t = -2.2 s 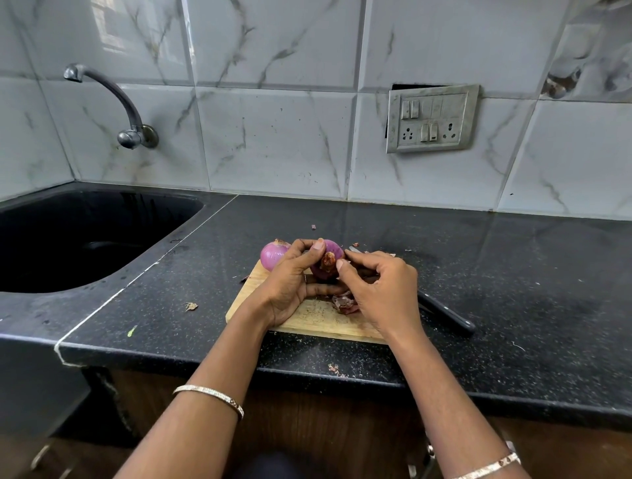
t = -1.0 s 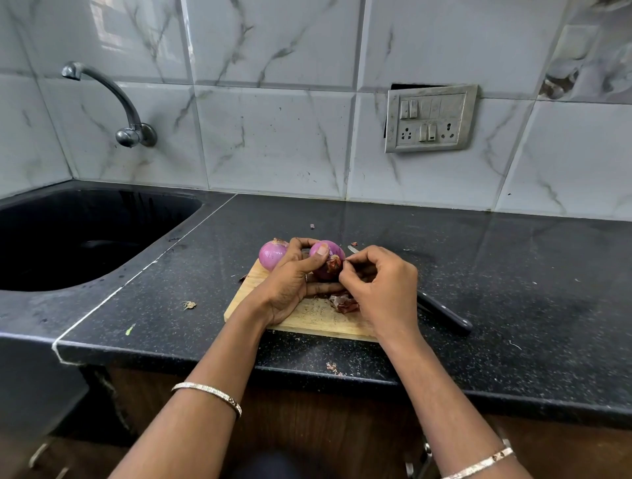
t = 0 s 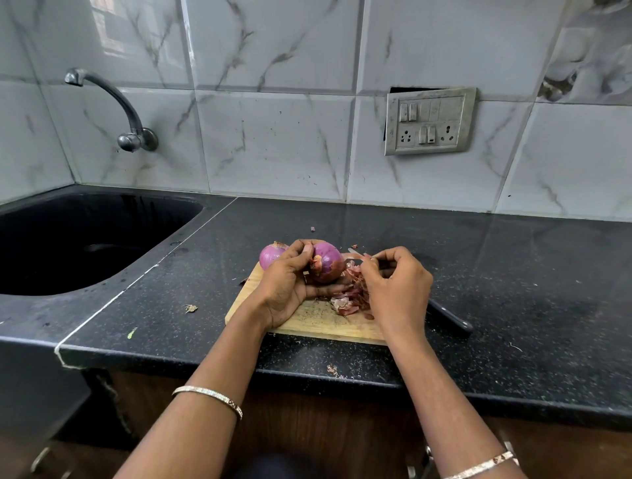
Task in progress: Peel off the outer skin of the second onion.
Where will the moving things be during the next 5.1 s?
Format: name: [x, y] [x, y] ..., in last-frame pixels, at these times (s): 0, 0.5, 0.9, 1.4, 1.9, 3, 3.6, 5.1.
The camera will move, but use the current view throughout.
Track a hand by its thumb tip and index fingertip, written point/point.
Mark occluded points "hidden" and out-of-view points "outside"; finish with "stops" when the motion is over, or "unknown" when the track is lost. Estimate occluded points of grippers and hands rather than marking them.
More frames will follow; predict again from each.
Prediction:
left hand: [314, 246]/[327, 247] [309, 245]/[327, 250] [316, 250]/[331, 249] [314, 247]/[330, 248] [331, 254]/[332, 250] [331, 258]/[328, 250] [324, 254]/[334, 252] [317, 251]/[329, 253]
right hand: [369, 260]/[372, 263] [345, 260]/[352, 248] [340, 263]/[343, 250] [347, 263]/[345, 252] [346, 265]/[342, 258] [353, 264]/[348, 264] [372, 263]/[369, 252] [350, 257]/[351, 259]

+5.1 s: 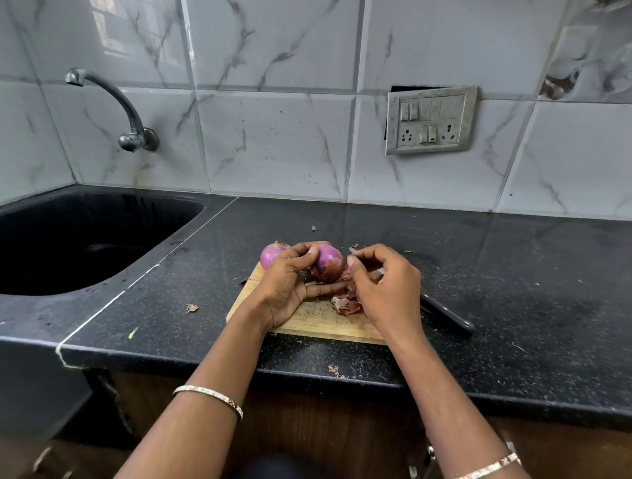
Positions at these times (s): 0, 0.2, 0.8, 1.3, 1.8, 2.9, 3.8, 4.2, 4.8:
left hand: [318, 251]/[330, 252] [318, 251]/[328, 253] [322, 247]/[334, 256] [327, 247]/[334, 254] [331, 252]/[330, 252] [332, 254]/[325, 255] [330, 249]/[324, 251] stops
right hand: [351, 256]/[352, 258] [365, 255]/[364, 258] [336, 262]/[342, 252] [341, 260]/[344, 250] [352, 264]/[347, 249] [348, 262]/[348, 253] [350, 264]/[346, 263] [343, 255]/[349, 266] [351, 258]/[352, 261]

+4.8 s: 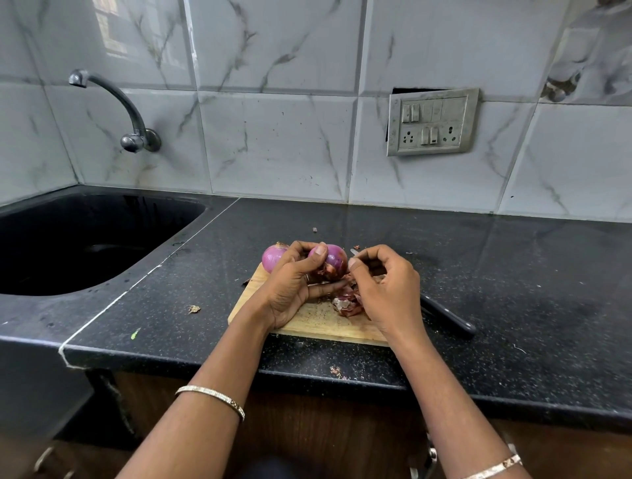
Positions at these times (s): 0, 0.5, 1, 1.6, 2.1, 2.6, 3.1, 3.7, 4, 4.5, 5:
right hand: [353, 259]/[354, 262] [344, 263]/[347, 255] [350, 263]/[346, 251] [351, 261]/[349, 253] [350, 262]/[352, 263] [346, 264]/[348, 265] [352, 261]/[351, 261] [347, 264]/[346, 267] [351, 264]/[353, 268] [350, 263]/[348, 265] [342, 262]/[347, 247]

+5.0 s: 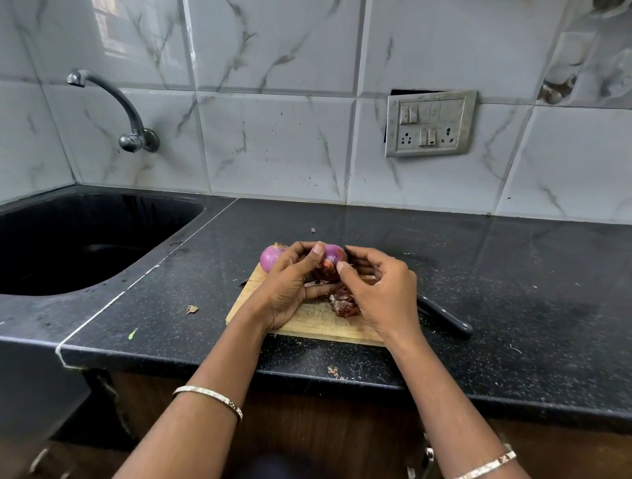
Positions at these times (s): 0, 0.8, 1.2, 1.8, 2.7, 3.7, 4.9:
left hand: [323, 248]/[329, 249] [328, 251]/[334, 255] [321, 242]/[334, 257] [326, 247]/[337, 258] [331, 251]/[334, 252] [324, 248]/[329, 263] [324, 244]/[334, 254]
right hand: [340, 263]/[345, 248] [345, 262]/[346, 250] [362, 257]/[352, 248] [342, 262]/[344, 255] [346, 262]/[346, 256] [362, 260]/[362, 259] [342, 258]/[346, 255]

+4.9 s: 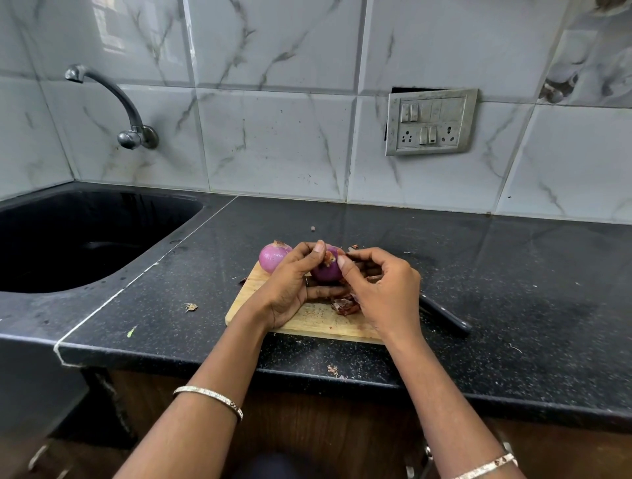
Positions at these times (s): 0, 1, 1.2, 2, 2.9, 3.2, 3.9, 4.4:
left hand: [324, 242]/[334, 252] [313, 236]/[332, 249] [314, 233]/[333, 250] [316, 239]/[331, 243] [334, 256]/[339, 247] [332, 256]/[334, 248] [333, 254]/[335, 248] [336, 258]/[338, 248]
right hand: [342, 257]/[346, 254] [367, 260]/[353, 254] [370, 259]/[358, 251] [359, 260]/[355, 255] [339, 257]/[342, 253] [345, 260]/[346, 255] [341, 257]/[345, 251] [354, 259]/[351, 255]

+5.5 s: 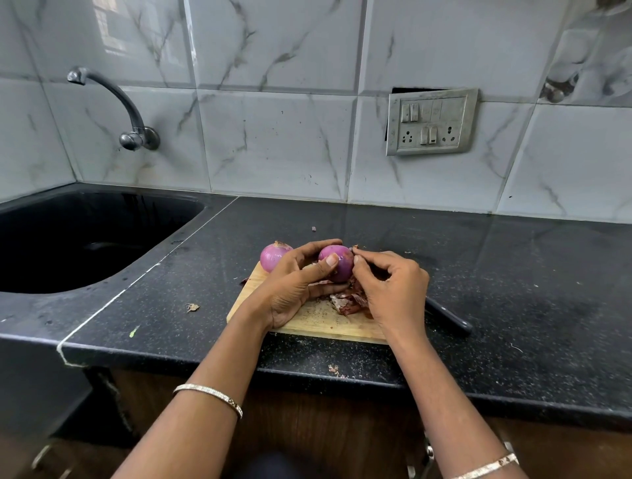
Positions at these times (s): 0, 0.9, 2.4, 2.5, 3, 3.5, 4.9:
left hand: [336, 258]/[341, 246] [341, 266]/[341, 245] [331, 260]/[340, 250] [331, 259]/[341, 251] [321, 248]/[338, 250] [317, 241]/[338, 250] [318, 241]/[342, 251]
right hand: [357, 258]/[355, 249] [361, 256]/[358, 249] [349, 260]/[351, 249] [354, 261]/[352, 249] [363, 264]/[363, 254] [350, 255]/[354, 251] [342, 262]/[345, 257]

